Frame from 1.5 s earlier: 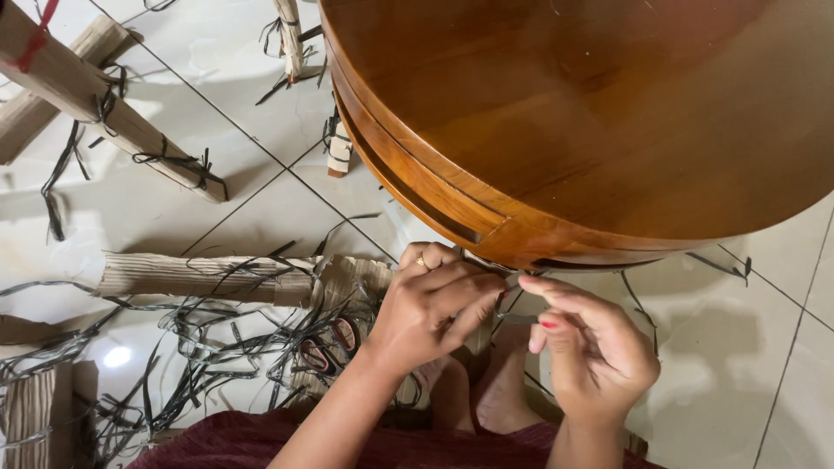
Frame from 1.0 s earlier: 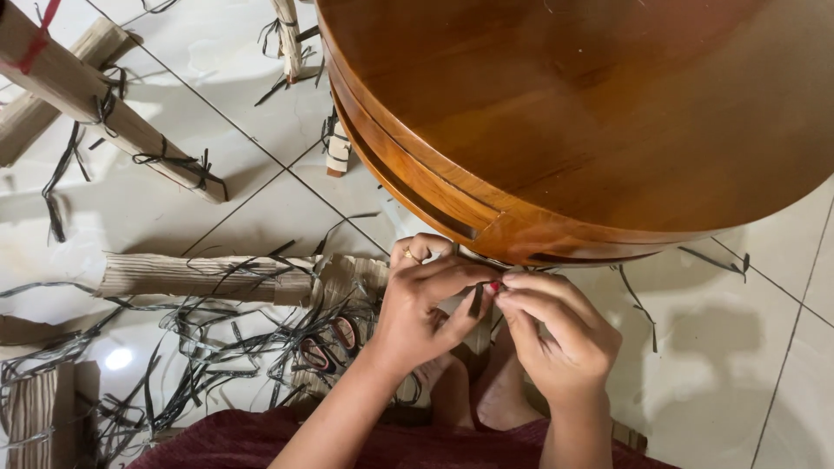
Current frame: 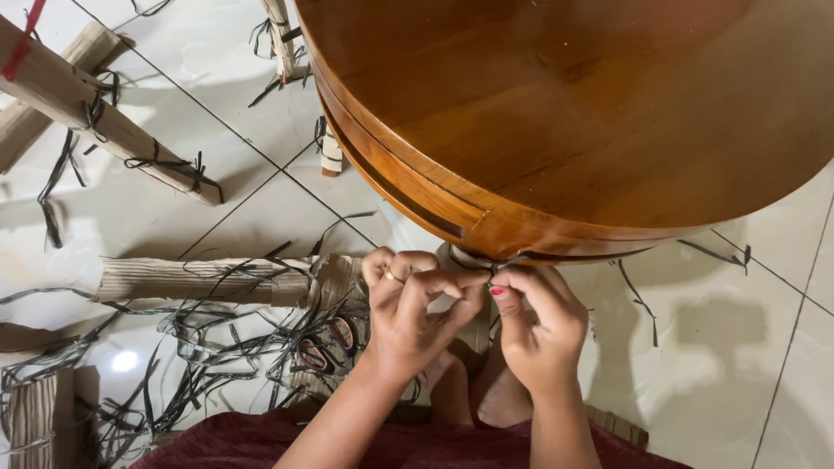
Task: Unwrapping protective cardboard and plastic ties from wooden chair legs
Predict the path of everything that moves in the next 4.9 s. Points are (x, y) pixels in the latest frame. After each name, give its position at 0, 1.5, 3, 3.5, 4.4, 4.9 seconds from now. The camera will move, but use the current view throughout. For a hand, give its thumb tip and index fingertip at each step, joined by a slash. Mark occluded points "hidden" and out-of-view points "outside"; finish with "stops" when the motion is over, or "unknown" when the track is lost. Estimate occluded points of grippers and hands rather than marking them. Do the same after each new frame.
black plastic tie: hidden hidden (386, 343) (431, 325) (495, 284) (500, 287)
left hand: (475, 273)/(452, 290) (438, 276)/(421, 244) (392, 322)/(389, 320) (400, 320)/(403, 341) (440, 271)/(436, 246) (428, 244)/(450, 223)
right hand: (504, 283)/(496, 283) (527, 286)/(550, 272) (392, 335)/(407, 347) (450, 341)/(450, 344) (497, 283)/(492, 274) (494, 269)/(487, 252)

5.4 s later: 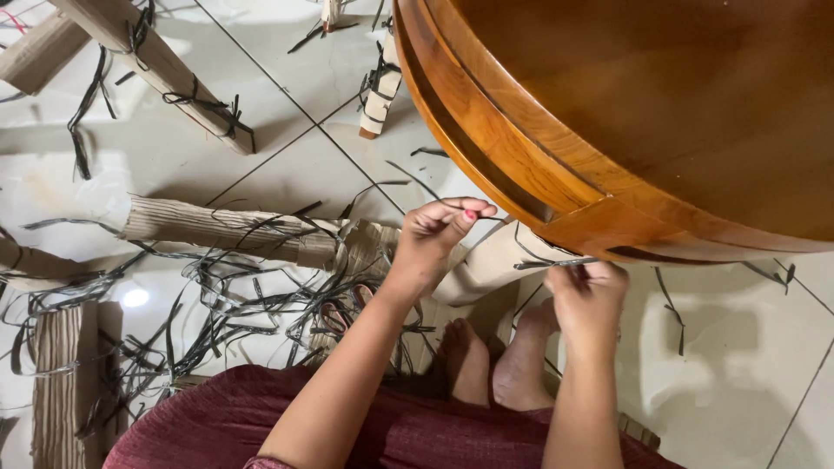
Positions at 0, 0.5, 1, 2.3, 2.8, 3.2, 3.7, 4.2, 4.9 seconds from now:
black plastic tie: (480, 216) (531, 296) (537, 289) (535, 273) (529, 265) (532, 262) (515, 270) (519, 287) (515, 273)
left hand: (479, 209)/(485, 201) (513, 292)/(511, 296) (527, 277)/(537, 272) (516, 302)/(521, 301) (470, 256)/(484, 275) (474, 267)/(472, 275) (488, 250)/(473, 256) (507, 271)/(513, 271) (507, 276)/(510, 272)
right hand: (558, 273)/(553, 270) (547, 287)/(549, 273) (518, 304)/(517, 297) (524, 287)/(527, 301) (579, 262)/(557, 276) (580, 257)/(560, 269) (532, 312)/(531, 314) (515, 313)/(513, 306) (521, 288)/(526, 283)

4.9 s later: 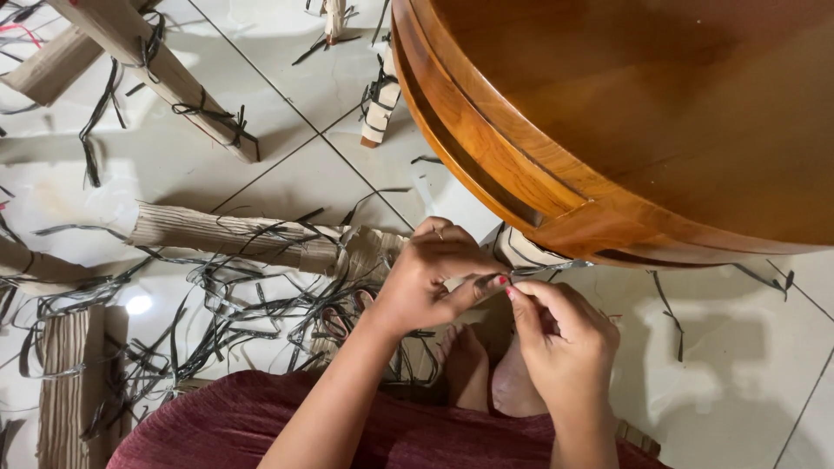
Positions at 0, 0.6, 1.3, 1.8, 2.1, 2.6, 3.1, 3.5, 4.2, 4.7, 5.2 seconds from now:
black plastic tie: (509, 278) (522, 291) (513, 280) (512, 280) (518, 274) (512, 273) stops
black plastic tie: hidden hidden hidden hidden hidden hidden (413, 324) (415, 322) (541, 355) (527, 293) (467, 260)
left hand: (502, 281)/(505, 277) (491, 323)/(514, 277) (504, 294)/(477, 250) (500, 290)/(475, 254) (493, 276)/(472, 250) (462, 261)/(446, 241) (408, 259)/(427, 270) (418, 281)/(430, 278) (396, 274)/(404, 272) (469, 253)/(484, 221) (440, 293)/(442, 292)
right hand: (515, 292)/(520, 288) (530, 291)/(509, 301) (527, 290)/(521, 282) (528, 286)/(527, 282) (551, 283)/(549, 275) (533, 320)/(538, 291) (407, 336)/(413, 313) (416, 320)/(414, 312) (560, 321)/(559, 331) (546, 274)/(540, 270) (531, 285)/(529, 280)

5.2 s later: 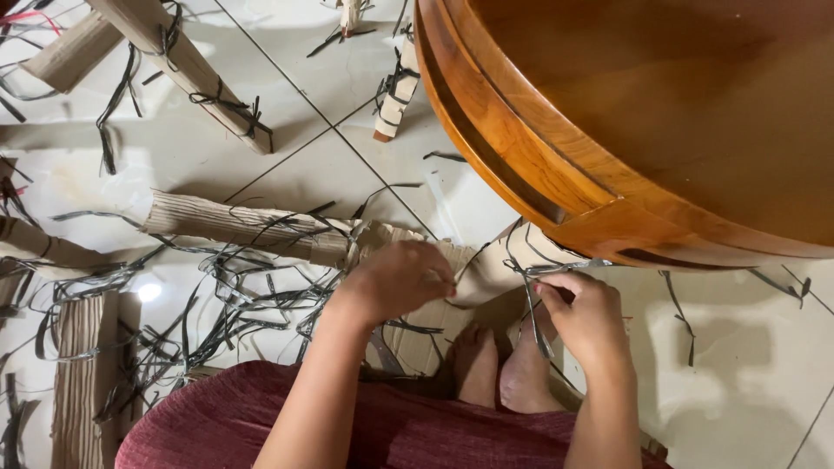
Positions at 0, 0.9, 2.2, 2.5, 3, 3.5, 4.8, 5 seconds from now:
black plastic tie: (477, 258) (504, 308) (491, 309) (500, 313) (493, 305) (499, 310) (493, 275) (492, 276)
left hand: (450, 291)/(452, 290) (504, 308)/(525, 304) (492, 311)/(501, 321) (492, 316)/(501, 327) (482, 308)/(490, 316) (484, 313)/(489, 327) (484, 264)/(473, 263) (480, 269)/(468, 270)
right hand: (542, 285)/(539, 280) (512, 329)/(525, 338) (500, 300)/(504, 302) (505, 293)/(505, 300) (497, 306)/(502, 305) (488, 312)/(487, 314) (543, 294)/(526, 295) (548, 294)/(534, 293)

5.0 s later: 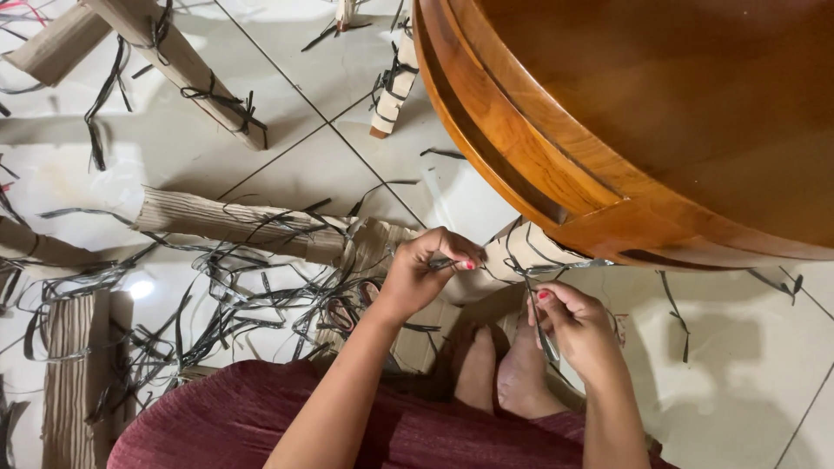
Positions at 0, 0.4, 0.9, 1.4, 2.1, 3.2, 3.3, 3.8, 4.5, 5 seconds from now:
black plastic tie: (490, 272) (500, 281) (482, 290) (462, 277) (483, 270) (482, 267) (484, 275) (493, 273) stops
left hand: (479, 265)/(466, 266) (480, 273)/(476, 277) (482, 287)/(488, 281) (458, 279)/(486, 274) (481, 266)/(481, 256) (469, 281)/(459, 243) (468, 266)/(449, 240) (419, 258)/(410, 236) (438, 263)/(429, 269) (433, 304)/(434, 306)
right hand: (546, 291)/(531, 289) (544, 316)/(531, 314) (487, 315)/(469, 313) (481, 290)/(473, 288) (487, 287)/(485, 280) (488, 294)/(486, 292) (501, 293)/(503, 291) (474, 313)/(478, 310) (431, 338)/(432, 312) (443, 316)/(441, 304)

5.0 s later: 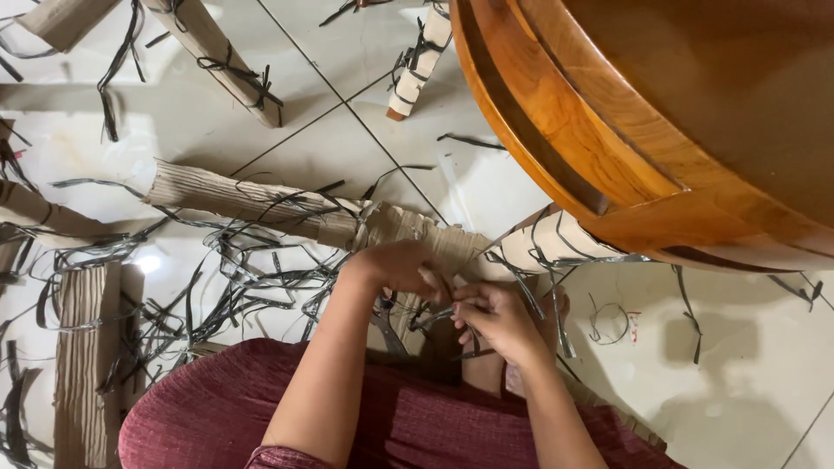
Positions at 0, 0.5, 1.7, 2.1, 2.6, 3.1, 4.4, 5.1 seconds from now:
black plastic tie: (443, 314) (469, 297) (472, 266) (490, 303) (486, 304) (490, 297) (482, 301) (479, 289)
left hand: (448, 296)/(447, 298) (442, 272)/(433, 285) (449, 293)/(452, 293) (481, 303)/(504, 306) (489, 310)/(502, 296) (482, 302)/(490, 297) (472, 313)/(483, 308) (459, 284)/(467, 279)
right hand: (456, 309)/(454, 296) (490, 316)/(494, 314) (525, 284)/(521, 281) (493, 312)/(501, 310) (487, 313)/(486, 308) (500, 307)/(492, 304) (494, 296)/(498, 295) (484, 316)/(486, 311)

